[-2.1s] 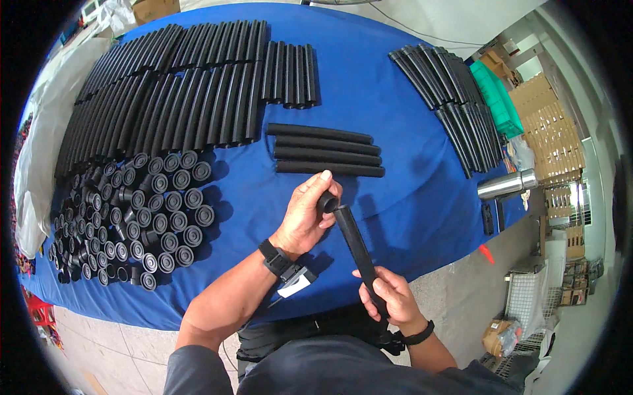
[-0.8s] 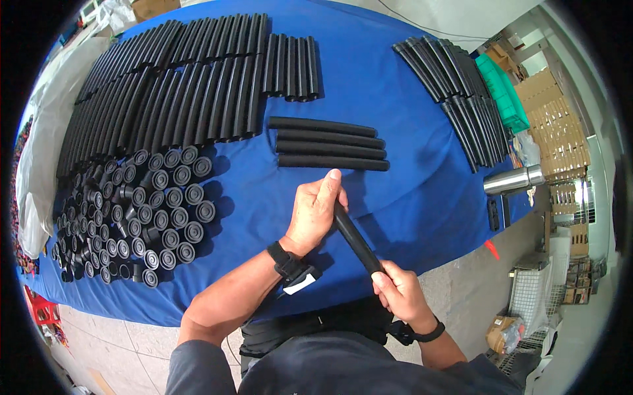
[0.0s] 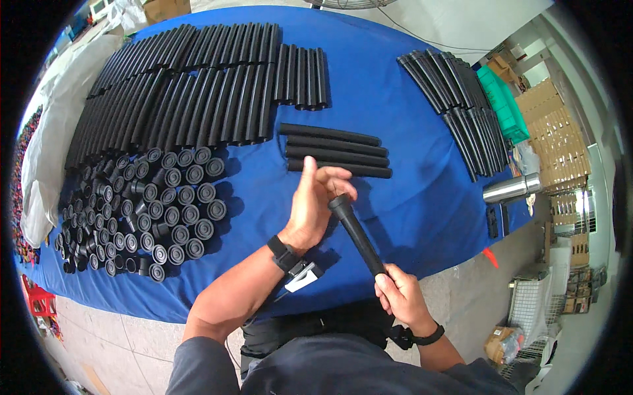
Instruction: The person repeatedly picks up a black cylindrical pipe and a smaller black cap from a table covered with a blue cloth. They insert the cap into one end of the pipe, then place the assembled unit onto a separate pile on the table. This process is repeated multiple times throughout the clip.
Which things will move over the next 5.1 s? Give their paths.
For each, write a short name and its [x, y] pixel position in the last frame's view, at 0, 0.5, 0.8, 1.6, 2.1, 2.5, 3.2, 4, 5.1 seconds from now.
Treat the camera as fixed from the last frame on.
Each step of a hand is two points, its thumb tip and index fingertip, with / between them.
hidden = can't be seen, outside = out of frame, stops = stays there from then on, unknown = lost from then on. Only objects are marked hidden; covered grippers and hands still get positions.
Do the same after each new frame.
black pipe: [367, 251] [349, 252] [349, 252] [342, 253] [345, 257] [367, 257] [373, 258] [367, 257] [366, 255]
left hand: [307, 156]/[349, 175] [303, 162]/[328, 188] [304, 162]/[327, 188] [308, 165]/[323, 193] [311, 165]/[326, 195] [371, 207]/[364, 210] [375, 210]/[364, 219] [363, 205]/[353, 208] [363, 219]/[358, 209]
right hand: [377, 278]/[375, 276] [358, 279]/[361, 270] [355, 280]/[363, 266] [356, 279]/[343, 285] [358, 282]/[347, 287] [386, 270]/[366, 288] [394, 269]/[373, 285] [394, 275]/[369, 278] [385, 281]/[370, 277]

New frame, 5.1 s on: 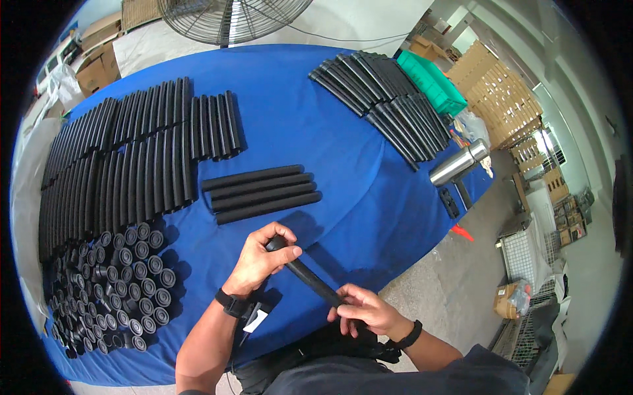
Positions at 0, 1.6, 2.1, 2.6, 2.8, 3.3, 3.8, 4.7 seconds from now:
black pipe: [315, 282] [316, 284] [320, 284] [316, 279] [312, 277] [370, 103] [360, 79] [345, 80]
black round cap: [276, 243] [271, 242] [274, 241] [274, 240] [274, 240] [343, 78] [338, 59] [324, 65]
right hand: [343, 301]/[330, 300] [343, 295]/[332, 302] [345, 297]/[334, 303] [341, 297]/[332, 295] [344, 302]/[336, 298] [387, 123]/[393, 119] [364, 88]/[370, 84] [354, 92]/[357, 86]

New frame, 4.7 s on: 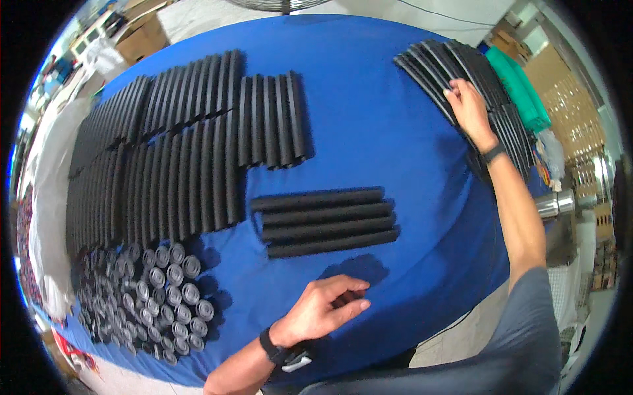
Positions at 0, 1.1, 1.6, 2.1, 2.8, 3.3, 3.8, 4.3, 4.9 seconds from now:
black pipe: [333, 244] [337, 277] [338, 288] [340, 285] [391, 322] [391, 329] [389, 335] [387, 344] [393, 314]
black round cap: [191, 267] [191, 267] hidden hidden [343, 335] [344, 344] [341, 346] [339, 351] [353, 336]
left hand: [365, 306]/[366, 286] [178, 295]/[168, 276] [194, 268]/[192, 243] [197, 263]/[191, 247] [366, 332]/[386, 298] [369, 354]/[393, 326] [370, 354]/[395, 327] [367, 355]/[393, 332] [381, 338]/[402, 302]
right hand: [448, 92]/[452, 84] [363, 294]/[364, 278] [366, 302]/[364, 285] [368, 300]/[365, 279] [406, 330]/[401, 312] [403, 327]/[418, 304] [398, 332]/[403, 307] [394, 334]/[398, 323] [431, 293]/[414, 300]

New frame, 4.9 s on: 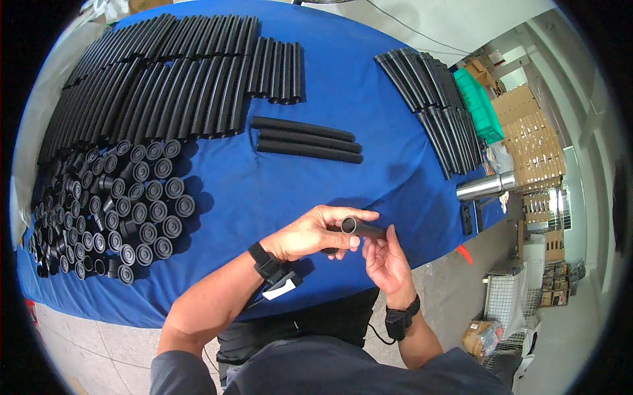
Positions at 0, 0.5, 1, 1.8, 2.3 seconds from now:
black pipe: [365, 229] [368, 230] [370, 241] stops
left hand: [358, 245]/[373, 215] [357, 239]/[370, 219] [355, 251]/[375, 230] stops
right hand: [393, 227]/[378, 233] [367, 246]/[381, 226] [371, 258]/[376, 234] [372, 262]/[375, 239] [373, 255]/[374, 238]

